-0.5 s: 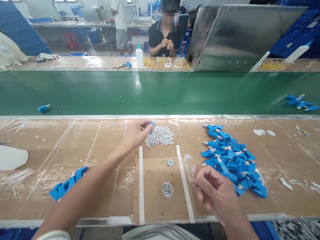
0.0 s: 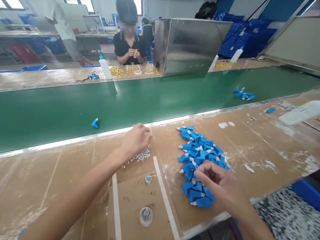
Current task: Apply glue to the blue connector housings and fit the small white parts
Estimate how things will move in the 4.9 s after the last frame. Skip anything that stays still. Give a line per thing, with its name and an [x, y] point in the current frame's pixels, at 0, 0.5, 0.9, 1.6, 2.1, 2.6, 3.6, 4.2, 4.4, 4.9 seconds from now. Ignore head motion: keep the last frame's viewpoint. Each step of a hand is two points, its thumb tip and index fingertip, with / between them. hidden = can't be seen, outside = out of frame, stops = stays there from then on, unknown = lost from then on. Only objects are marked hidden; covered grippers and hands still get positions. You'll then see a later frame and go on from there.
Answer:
blue connector housing: hidden [185, 129] [151, 153] [123, 221] [126, 216] [136, 219] [134, 222] [122, 221] [120, 218] [121, 218]
thin wooden glue stick: hidden hidden hidden [152, 215] [147, 219] [143, 227] [136, 230] [148, 189] [146, 163] hidden
left hand: [150, 133]/[150, 131] [180, 134]/[187, 131] [151, 153]/[151, 148] [121, 222]/[127, 209] [123, 220]/[128, 206] [132, 224]/[139, 210] [131, 227]/[138, 210] [118, 227]/[126, 208] [116, 225]/[123, 208] [116, 224]/[123, 206]
right hand: [198, 174]/[202, 182] [216, 172]/[214, 180] [174, 209]/[172, 207] [150, 218]/[149, 215] [150, 220]/[146, 223] [155, 222]/[150, 227] [149, 231]/outside [152, 196]/[149, 192] [151, 164]/[149, 166] [148, 162]/[147, 166]

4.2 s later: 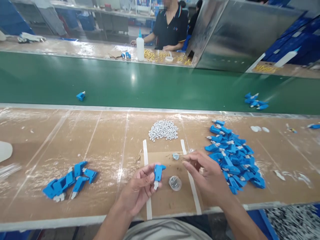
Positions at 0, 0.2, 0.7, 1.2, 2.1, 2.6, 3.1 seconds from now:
blue connector housing: [158, 173] [156, 171] [156, 172] [173, 171] [177, 183] [177, 187] [178, 190]
thin wooden glue stick: [181, 156] [175, 138] hidden hidden hidden hidden hidden
small white part: hidden hidden hidden [186, 172] [184, 188] [180, 190] [183, 192]
left hand: [156, 175]/[160, 166] [154, 175]/[156, 165] [153, 174]/[156, 164] [171, 174]/[172, 161] [174, 179]/[177, 180] [174, 181]/[176, 183] [178, 182]/[179, 185]
right hand: [184, 162]/[181, 159] [180, 139]/[178, 141] [177, 137]/[176, 140] [187, 171]/[183, 171] [188, 189]/[184, 191] [189, 192]/[181, 194] [190, 193]/[184, 198]

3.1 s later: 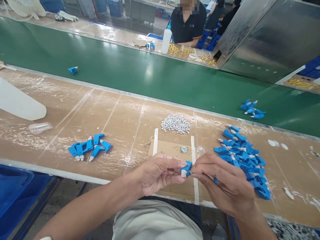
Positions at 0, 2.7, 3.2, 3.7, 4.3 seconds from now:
blue connector housing: [186, 169] [126, 77] stops
bunch of blue connector housings: [252, 109] [235, 106] [243, 124] stops
right hand: [196, 175]/[192, 175] [225, 107]/[224, 104] [225, 109]/[223, 105] [246, 127]/[240, 128] [226, 150]/[222, 144]

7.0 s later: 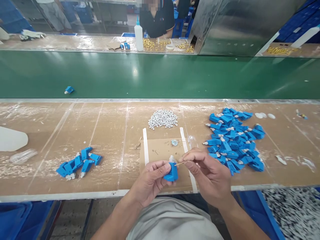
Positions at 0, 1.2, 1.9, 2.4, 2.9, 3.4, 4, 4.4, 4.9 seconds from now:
blue connector housing: [171, 171] [160, 167] [143, 157] [141, 158] [140, 152] [150, 153] [168, 156] [170, 162] [170, 165]
thin wooden glue stick: [180, 163] [173, 163] hidden hidden [176, 134] [181, 133] hidden hidden hidden
small white part: hidden hidden hidden hidden hidden hidden [188, 150] [189, 154] [183, 161]
left hand: [171, 164]/[174, 174] [159, 161]/[166, 163] [144, 151]/[147, 160] [141, 151]/[147, 156] [141, 149]/[141, 147] unknown
right hand: [187, 162]/[184, 162] [178, 165]/[173, 166] [177, 124]/[174, 127] [173, 125]/[174, 128] [178, 122]/[179, 124] [186, 128]/[182, 127] [188, 151]/[186, 150] [190, 155]/[185, 156] [187, 162]/[182, 162]

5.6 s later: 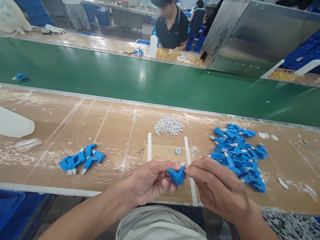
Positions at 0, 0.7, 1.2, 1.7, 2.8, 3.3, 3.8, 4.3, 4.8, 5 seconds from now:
blue connector housing: [178, 175] [157, 179] [169, 177] [160, 167] [156, 161] [141, 124] [127, 91] stops
blue connector housing: hidden hidden hidden hidden hidden hidden hidden [220, 147] [227, 178] [207, 192]
small white part: [185, 171] [196, 179] [198, 177] [181, 163] [173, 156] hidden hidden hidden hidden hidden
left hand: [178, 165]/[178, 173] [191, 173]/[186, 179] [191, 175]/[190, 179] [175, 165]/[178, 162] [171, 157]/[173, 154] unknown
right hand: [197, 175]/[184, 172] [202, 181]/[206, 174] [202, 180]/[188, 165] [182, 203]/[191, 194] [227, 204]/[222, 201] unknown

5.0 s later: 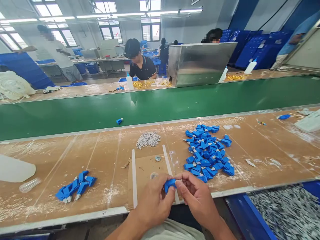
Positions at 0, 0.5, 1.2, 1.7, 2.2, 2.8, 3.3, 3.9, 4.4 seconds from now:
blue connector housing: [170, 184] [141, 180] [140, 177] [149, 183] [149, 185] [149, 186] [138, 179] stops
thin wooden glue stick: hidden [157, 172] [157, 176] [155, 175] [152, 176] [150, 177] [157, 164] hidden hidden
left hand: [176, 187]/[178, 187] [141, 178]/[144, 178] [138, 170]/[144, 175] [147, 176]/[152, 185] [148, 178]/[153, 186] [147, 178]/[152, 184] [136, 173]/[141, 175] stops
right hand: [177, 182]/[175, 180] [159, 174]/[158, 173] [159, 175]/[158, 179] [163, 172]/[161, 174] [160, 175]/[156, 176] [159, 176]/[155, 178] [160, 163]/[159, 161] [157, 145]/[154, 150] [155, 147]/[155, 149]

